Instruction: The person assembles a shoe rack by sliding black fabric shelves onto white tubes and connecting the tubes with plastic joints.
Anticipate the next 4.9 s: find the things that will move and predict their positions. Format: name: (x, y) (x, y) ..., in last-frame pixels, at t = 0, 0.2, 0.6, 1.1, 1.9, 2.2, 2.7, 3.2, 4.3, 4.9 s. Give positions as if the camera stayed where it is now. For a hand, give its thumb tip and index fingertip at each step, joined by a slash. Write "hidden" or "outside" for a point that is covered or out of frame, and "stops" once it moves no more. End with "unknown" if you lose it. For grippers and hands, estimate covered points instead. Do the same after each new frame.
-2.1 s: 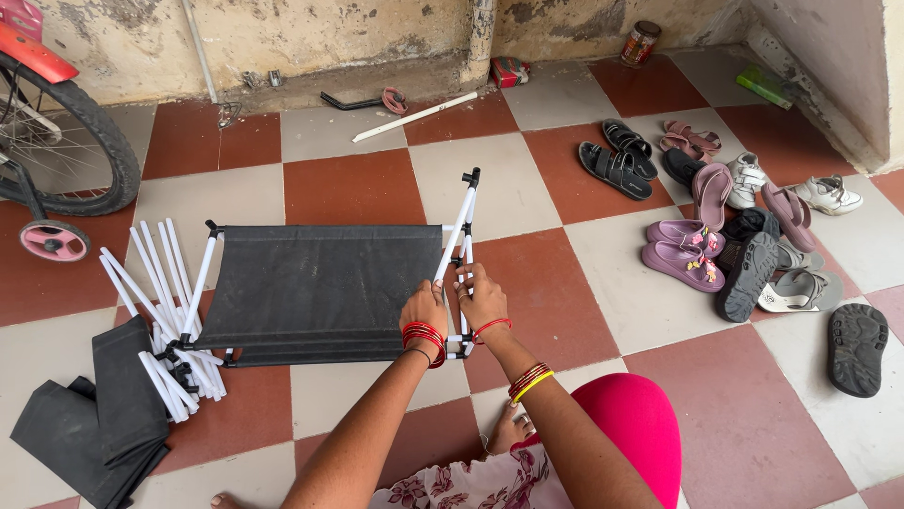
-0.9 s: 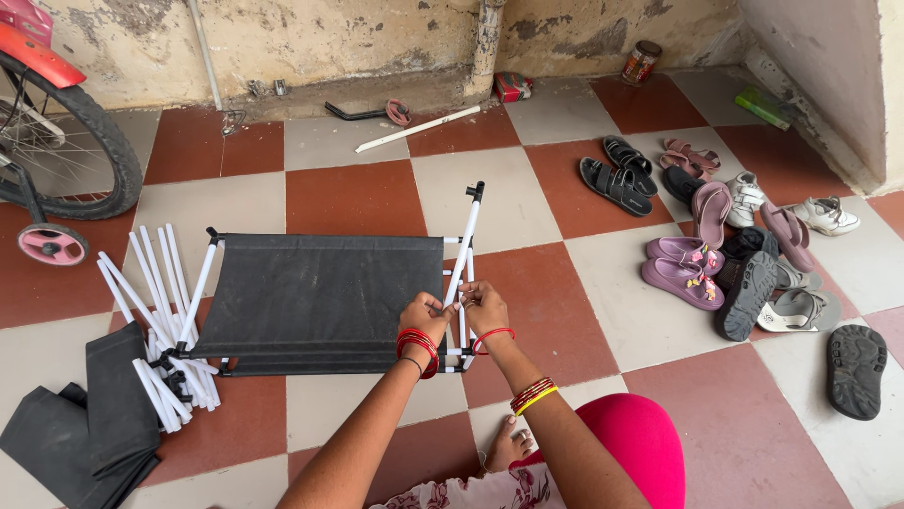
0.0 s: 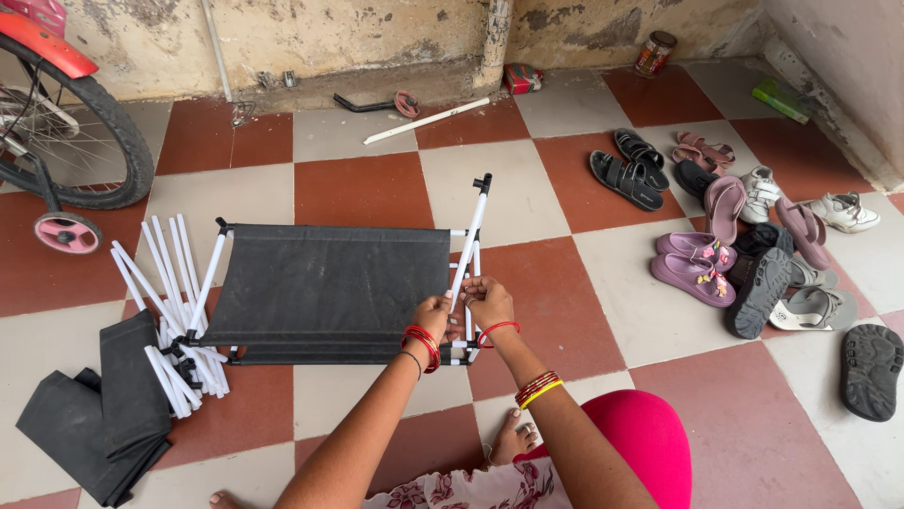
white plastic tube: (468, 253) (466, 248) (433, 240) (311, 264) (199, 310) (185, 317) (195, 334) (195, 334) hidden hidden
left hand: (449, 293)/(455, 306) (451, 294)/(452, 303) (418, 306)/(432, 312) (336, 325)/(350, 325) (229, 364)/(234, 362) (215, 370)/(218, 369) (198, 388)/(198, 391) (201, 384)/(190, 383) (232, 320)/(236, 315) (342, 296)/(347, 291)
right hand: (465, 296)/(466, 286) (464, 297)/(464, 286) (448, 298)/(446, 278) (356, 363)/(341, 329) (242, 423)/(241, 374) (234, 419)/(238, 373) (234, 414)/(240, 379) (241, 411)/(248, 385) (270, 351)/(274, 318) (362, 301)/(360, 281)

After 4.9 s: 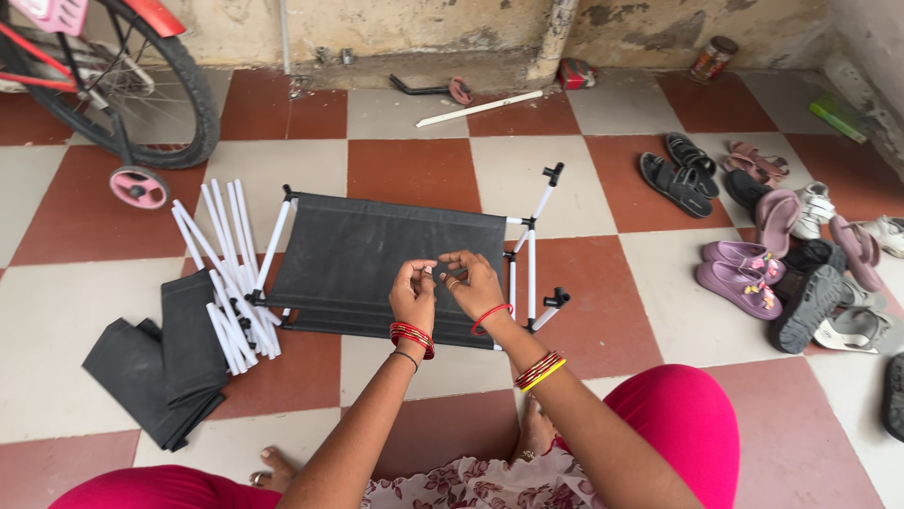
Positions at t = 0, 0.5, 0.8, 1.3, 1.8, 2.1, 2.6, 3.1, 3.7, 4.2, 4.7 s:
left hand: (428, 270)/(434, 266) (508, 288)/(508, 283) (538, 318)/(533, 294) (553, 320)/(556, 311) (546, 334)/(553, 307) (547, 336)/(554, 311) (546, 336)/(550, 302) (543, 334)/(550, 307) (542, 336)/(544, 302) (542, 335)/(547, 302) (539, 335)/(549, 308)
right hand: (445, 277)/(445, 258) (546, 272)/(542, 268) (566, 281)/(560, 280) (578, 298)/(574, 288) (574, 305)/(580, 290) (571, 304)/(578, 289) (562, 295)/(575, 291) (557, 290)/(585, 301) (553, 288)/(582, 306) (559, 301)/(571, 292) (551, 286)/(584, 307)

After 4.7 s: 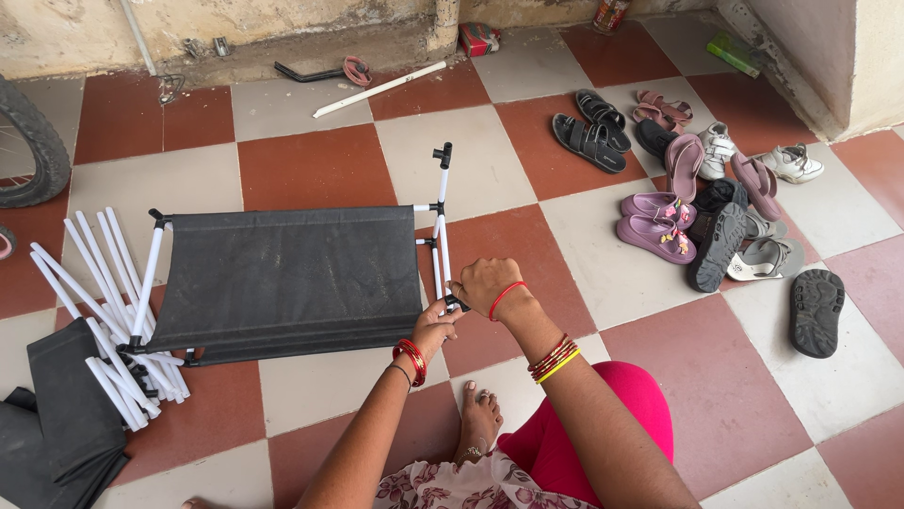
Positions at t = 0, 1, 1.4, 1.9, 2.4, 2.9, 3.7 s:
black plastic joint: (456, 300) (457, 292) (457, 295) (434, 257) (366, 279) (294, 324) (142, 359)
left hand: (452, 332)/(460, 300) (454, 330)/(461, 301) (454, 333)/(463, 303) (456, 326)/(461, 303) (335, 285)/(355, 277) (271, 321)/(292, 314) (135, 377)/(138, 364)
right hand: (447, 285)/(485, 301) (456, 296)/(486, 300) (458, 297)/(485, 300) (442, 255)/(462, 275) (373, 274)/(374, 309) (302, 310)/(308, 352) (243, 389)/(241, 341)

